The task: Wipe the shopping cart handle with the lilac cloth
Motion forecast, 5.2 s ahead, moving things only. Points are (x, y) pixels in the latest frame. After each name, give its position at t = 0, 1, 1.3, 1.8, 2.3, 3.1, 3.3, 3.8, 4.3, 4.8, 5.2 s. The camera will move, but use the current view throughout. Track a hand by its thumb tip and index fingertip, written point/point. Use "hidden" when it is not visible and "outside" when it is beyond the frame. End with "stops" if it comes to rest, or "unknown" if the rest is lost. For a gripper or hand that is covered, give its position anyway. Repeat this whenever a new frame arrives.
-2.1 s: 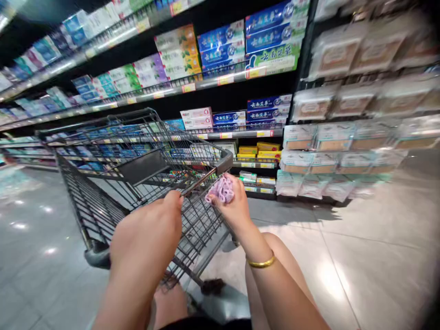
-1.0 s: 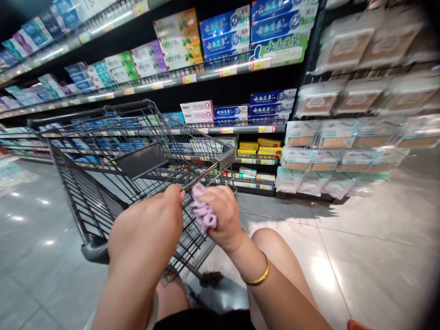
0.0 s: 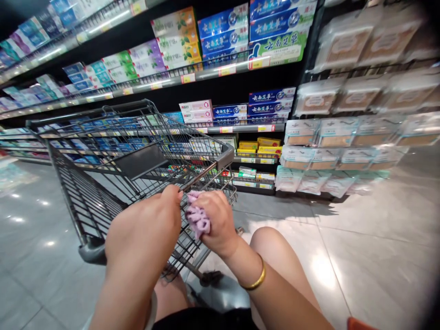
lilac cloth: (197, 215) (202, 212) (217, 199) (214, 203) (217, 197) (161, 247) (164, 242) (120, 284) (138, 263) (154, 257) (158, 253)
dark grey wire shopping cart: (143, 181) (144, 183) (143, 182) (141, 183) (135, 183) (127, 199) (119, 202) (103, 208) (86, 212) (46, 226) (61, 214)
left hand: (174, 199)/(170, 199) (175, 199)/(170, 205) (175, 199)/(169, 204) (172, 200)/(168, 198) (160, 206)/(157, 206) (135, 219)/(134, 213) (119, 224)/(121, 217) (91, 236)/(101, 223) (34, 255)/(58, 240) (134, 207)/(129, 184) (152, 198)/(138, 201)
right hand: (196, 216)/(194, 206) (200, 214)/(196, 203) (213, 202)/(212, 193) (211, 205)/(210, 195) (215, 200)/(216, 190) (153, 251)/(151, 241) (164, 237)/(158, 232) (112, 292)/(109, 281) (134, 265)/(128, 260) (146, 247)/(141, 241) (148, 246)/(146, 239)

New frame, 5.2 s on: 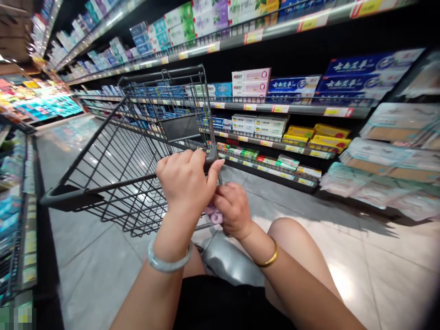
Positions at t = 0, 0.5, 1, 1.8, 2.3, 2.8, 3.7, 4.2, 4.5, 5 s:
lilac cloth: (214, 214) (227, 189) (222, 185) (211, 198) (204, 191) (185, 149) (186, 169) (188, 152) (202, 149) (165, 168)
dark grey wire shopping cart: (151, 158) (154, 158) (160, 159) (172, 165) (163, 164) (155, 162) (152, 155) (167, 153) (171, 151) (172, 151)
left hand: (220, 161)/(203, 163) (206, 168)/(192, 173) (194, 182)/(183, 191) (163, 219)/(155, 221) unknown
right hand: (206, 205)/(204, 199) (218, 194)/(223, 186) (214, 193)/(219, 178) (202, 203)/(206, 189) (199, 197)/(198, 183) (166, 157)/(165, 143) (179, 180)/(179, 162) (181, 163)/(180, 147) (193, 159)/(191, 146) (164, 167)/(160, 153)

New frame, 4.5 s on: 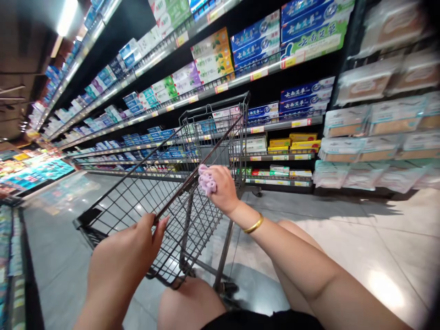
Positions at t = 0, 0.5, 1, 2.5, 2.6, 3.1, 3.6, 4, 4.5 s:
lilac cloth: (206, 180) (182, 202) (184, 196) (168, 285) (173, 277) (195, 247) (207, 227) (204, 237) (199, 230)
dark grey wire shopping cart: (182, 188) (182, 188) (181, 189) (187, 202) (185, 200) (188, 196) (191, 188) (196, 189) (209, 190)
left hand: (159, 222)/(145, 231) (152, 231)/(137, 239) (145, 236)/(130, 244) (169, 211)/(165, 216) (177, 206)/(171, 212) (185, 193)/(180, 206) (183, 196)/(174, 211) (172, 203)/(163, 221) (174, 204)/(165, 223)
right hand: (201, 190)/(198, 180) (181, 202)/(176, 192) (185, 194)/(175, 185) (169, 292)/(165, 283) (174, 277)/(168, 273) (200, 246)/(195, 244) (208, 232)/(204, 228) (202, 243)/(198, 234) (202, 241)/(199, 233)

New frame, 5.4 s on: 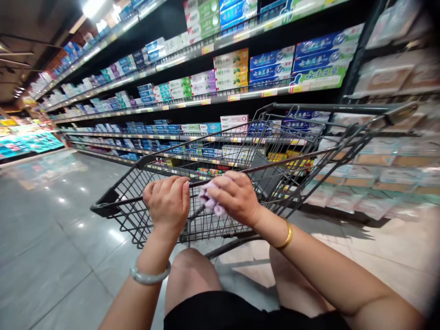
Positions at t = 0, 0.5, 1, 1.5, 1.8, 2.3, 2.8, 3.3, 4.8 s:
lilac cloth: (212, 198) (239, 175) (213, 182) (229, 174) (213, 203) (219, 209) (247, 182) (273, 171) (229, 211)
dark grey wire shopping cart: (223, 179) (227, 181) (219, 174) (217, 174) (211, 178) (211, 178) (217, 173) (223, 172) (225, 172)
left hand: (189, 183)/(189, 180) (209, 177)/(205, 180) (190, 167)/(191, 174) (197, 168)/(198, 171) (198, 169)/(202, 165) (207, 169)/(212, 162) (220, 168)/(225, 158) (221, 168)/(226, 157) (223, 169)/(226, 162)
right hand: (210, 198)/(207, 192) (238, 175)/(234, 166) (217, 182)/(211, 176) (228, 178)/(226, 171) (215, 204)/(211, 200) (218, 212)/(215, 208) (243, 185)/(241, 180) (267, 172)/(269, 164) (228, 212)/(225, 209)

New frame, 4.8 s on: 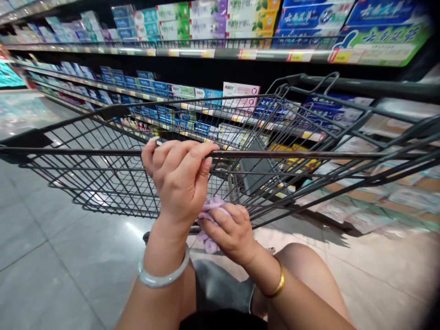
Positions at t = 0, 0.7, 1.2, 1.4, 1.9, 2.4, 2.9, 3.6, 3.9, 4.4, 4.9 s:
lilac cloth: (210, 223) (213, 216) (219, 209) (250, 192) (247, 199) (234, 203) (248, 200) (274, 194) (329, 185) (303, 190) (289, 195)
dark grey wire shopping cart: (213, 165) (207, 167) (216, 166) (216, 165) (218, 166) (218, 164) (217, 163) (215, 164) (217, 163) (221, 165) (225, 165)
right hand: (208, 222)/(204, 219) (208, 218)/(204, 214) (223, 207)/(219, 201) (242, 194)/(242, 186) (243, 196)/(242, 188) (238, 201)/(235, 194) (249, 199)/(248, 194) (268, 190)/(272, 184) (309, 178)/(331, 168) (301, 186)/(310, 179) (293, 190)/(298, 185)

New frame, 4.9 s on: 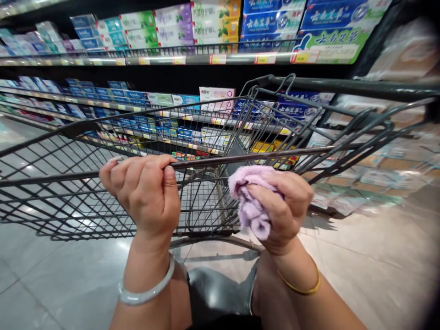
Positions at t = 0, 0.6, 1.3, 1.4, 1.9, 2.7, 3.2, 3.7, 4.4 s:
lilac cloth: (252, 198) (276, 192) (219, 210) (226, 209) (218, 212) (225, 215) (258, 205) (241, 199) (295, 165)
dark grey wire shopping cart: (192, 176) (191, 177) (192, 177) (191, 177) (191, 177) (196, 174) (201, 171) (202, 167) (197, 159)
left hand: (173, 171)/(179, 160) (173, 171)/(180, 160) (171, 171)/(183, 155) (172, 171)/(183, 153) (173, 172)/(183, 157) (215, 167)/(225, 151) (200, 163)/(205, 153) (198, 157)/(207, 135) (202, 154)/(210, 144)
right hand: (256, 192)/(258, 187) (261, 190)/(267, 185) (222, 210)/(219, 204) (225, 209)/(223, 203) (218, 212)/(213, 207) (224, 212)/(220, 206) (250, 203)/(249, 197) (232, 203)/(229, 198) (241, 183)/(241, 170)

